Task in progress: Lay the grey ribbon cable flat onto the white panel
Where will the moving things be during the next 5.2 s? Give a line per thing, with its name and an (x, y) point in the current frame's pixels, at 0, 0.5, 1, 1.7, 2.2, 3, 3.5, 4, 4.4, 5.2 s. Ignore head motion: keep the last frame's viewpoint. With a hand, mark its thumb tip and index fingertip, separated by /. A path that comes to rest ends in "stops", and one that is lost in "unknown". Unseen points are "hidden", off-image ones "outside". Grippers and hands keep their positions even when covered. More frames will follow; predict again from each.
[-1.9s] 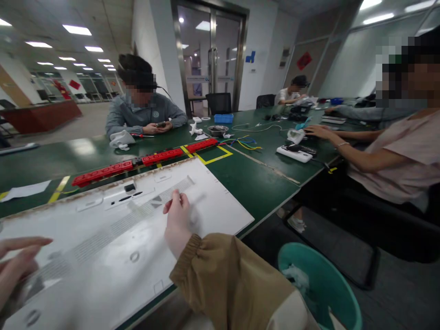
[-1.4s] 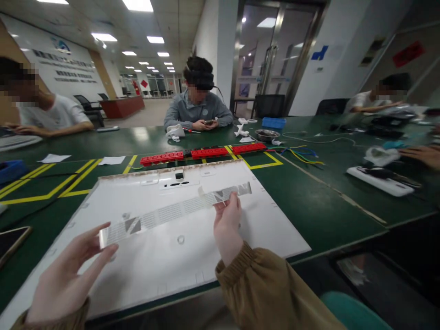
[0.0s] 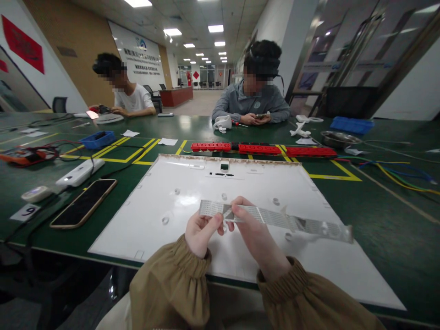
left hand: (222, 212)/(222, 220) (204, 205)/(228, 218) (205, 204)/(232, 224) (223, 217)/(221, 232) (228, 221)/(223, 237) (238, 232)/(232, 212) (232, 227)/(231, 213) (235, 229)/(226, 232) (236, 232)/(226, 239) (227, 230)/(227, 237)
right hand: (235, 205)/(235, 219) (235, 205)/(235, 218) (232, 205)/(232, 216) (233, 205)/(231, 215) (227, 214)/(237, 229) (230, 211)/(236, 219) (224, 210)/(226, 222) (228, 207)/(238, 224) (228, 207)/(237, 224) (221, 217)/(233, 230)

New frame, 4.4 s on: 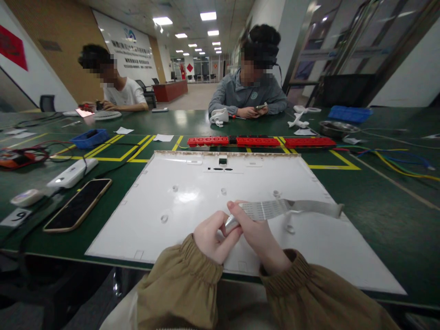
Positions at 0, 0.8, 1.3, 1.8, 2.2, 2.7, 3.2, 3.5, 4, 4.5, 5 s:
grey flat ribbon cable: (271, 209) (269, 208) (270, 208) (269, 208) (269, 208) (268, 209) (267, 212) (271, 212) (261, 208) (254, 208) (229, 217)
left hand: (237, 227)/(227, 234) (228, 226)/(228, 233) (233, 231)/(238, 215) (228, 227)/(230, 231) (231, 226)/(232, 230) (230, 226)/(225, 236) (226, 221)/(224, 235) (221, 223)/(221, 240) (189, 214)/(196, 230) unknown
right hand: (228, 202)/(238, 219) (221, 213)/(234, 225) (224, 208)/(230, 228) (220, 215)/(234, 225) (224, 209)/(232, 224) (231, 202)/(242, 219) (228, 206)/(238, 223) (234, 202)/(245, 226) (243, 195)/(249, 215) (238, 197)/(240, 214) (225, 213)/(233, 229)

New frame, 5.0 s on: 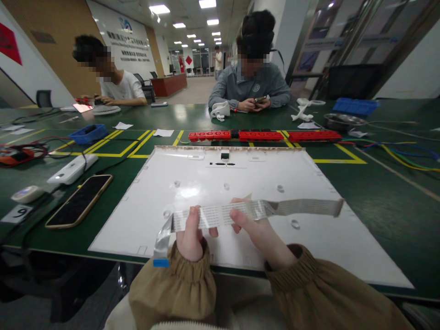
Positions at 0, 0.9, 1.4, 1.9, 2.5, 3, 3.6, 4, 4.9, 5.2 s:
grey flat ribbon cable: (234, 213) (203, 214) (198, 214) (191, 214) (186, 215) (186, 217) (186, 226) (184, 229) stops
left hand: (193, 205)/(212, 229) (199, 207)/(208, 195) (211, 205)/(217, 198) (208, 203)/(210, 196) (202, 203)/(204, 196) (211, 206)/(216, 201) (219, 210)/(218, 209) (217, 210)/(217, 214) (222, 212)/(222, 209) (218, 214)/(222, 212)
right hand: (231, 208)/(238, 225) (235, 198)/(238, 215) (247, 192)/(238, 204) (236, 197)/(238, 210) (237, 198)/(226, 200) (226, 212)/(229, 229) (223, 215)/(238, 233) (220, 220)/(230, 232) (222, 216)/(225, 223) (222, 218)/(224, 224)

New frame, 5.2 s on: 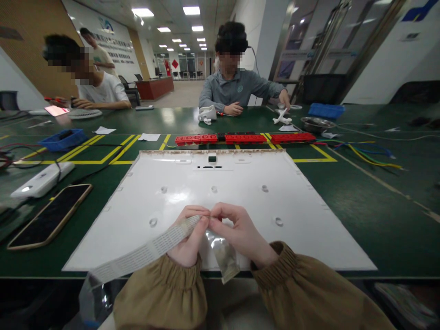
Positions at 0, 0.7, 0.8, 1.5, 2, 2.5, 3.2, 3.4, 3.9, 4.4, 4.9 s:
grey flat ribbon cable: (170, 238) (167, 241) (167, 239) (167, 233) (167, 241) (166, 244) (213, 210) (228, 205) stops
left hand: (204, 218)/(208, 216) (209, 219)/(210, 213) (210, 220)/(211, 218) (206, 218)/(194, 197) (207, 218)/(216, 213) (204, 219)/(199, 199) (194, 216)/(160, 195) (203, 218)/(171, 192) (200, 217)/(204, 208) (236, 227)/(238, 210) (249, 235)/(239, 214)
right hand: (208, 222)/(210, 228) (208, 223)/(210, 232) (208, 224)/(211, 233) (208, 227)/(217, 237) (209, 226)/(206, 233) (209, 221)/(219, 235) (246, 207)/(256, 224) (256, 210)/(272, 229) (255, 215)/(273, 232) (255, 215)/(255, 219) (255, 217)/(249, 215)

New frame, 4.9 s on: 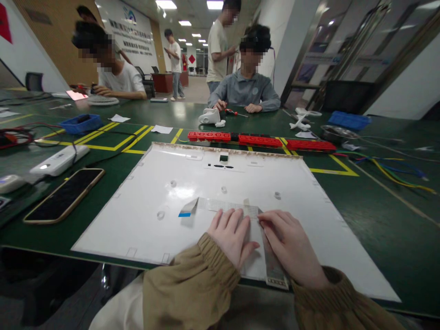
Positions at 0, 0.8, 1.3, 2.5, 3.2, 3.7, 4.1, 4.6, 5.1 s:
left hand: (258, 242)/(249, 218) (255, 240)/(250, 220) (256, 240)/(249, 224) (259, 246)/(255, 225) (253, 241)/(255, 223) (254, 239)/(256, 230) (257, 247)/(257, 226) (254, 246)/(258, 228) (254, 246)/(257, 232)
right hand: (266, 224)/(259, 222) (255, 230)/(252, 203) (251, 223)/(249, 199) (268, 202)/(254, 208) (255, 206)/(248, 203) (250, 210)/(245, 197) (261, 206)/(251, 208) (254, 207)/(244, 203) (257, 208)/(250, 201)

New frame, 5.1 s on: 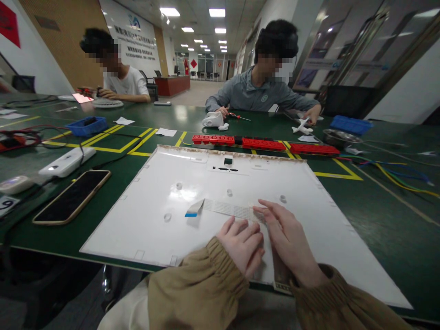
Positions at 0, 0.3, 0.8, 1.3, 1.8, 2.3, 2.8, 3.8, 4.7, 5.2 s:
left hand: (262, 250)/(264, 236) (264, 248)/(265, 240) (263, 248)/(264, 240) (263, 248)/(265, 238) (249, 233)/(255, 233) (247, 232)/(254, 232) (253, 237)/(258, 236) (257, 241)/(260, 237) (259, 243)/(259, 239) (261, 250)/(265, 245)
right hand: (264, 211)/(256, 204) (266, 211)/(257, 211) (258, 211)/(254, 199) (269, 211)/(257, 208) (259, 225)/(251, 224) (254, 224)/(252, 201) (255, 224)/(251, 210) (252, 223)/(250, 205) (262, 225)/(257, 225) (278, 221)/(274, 214)

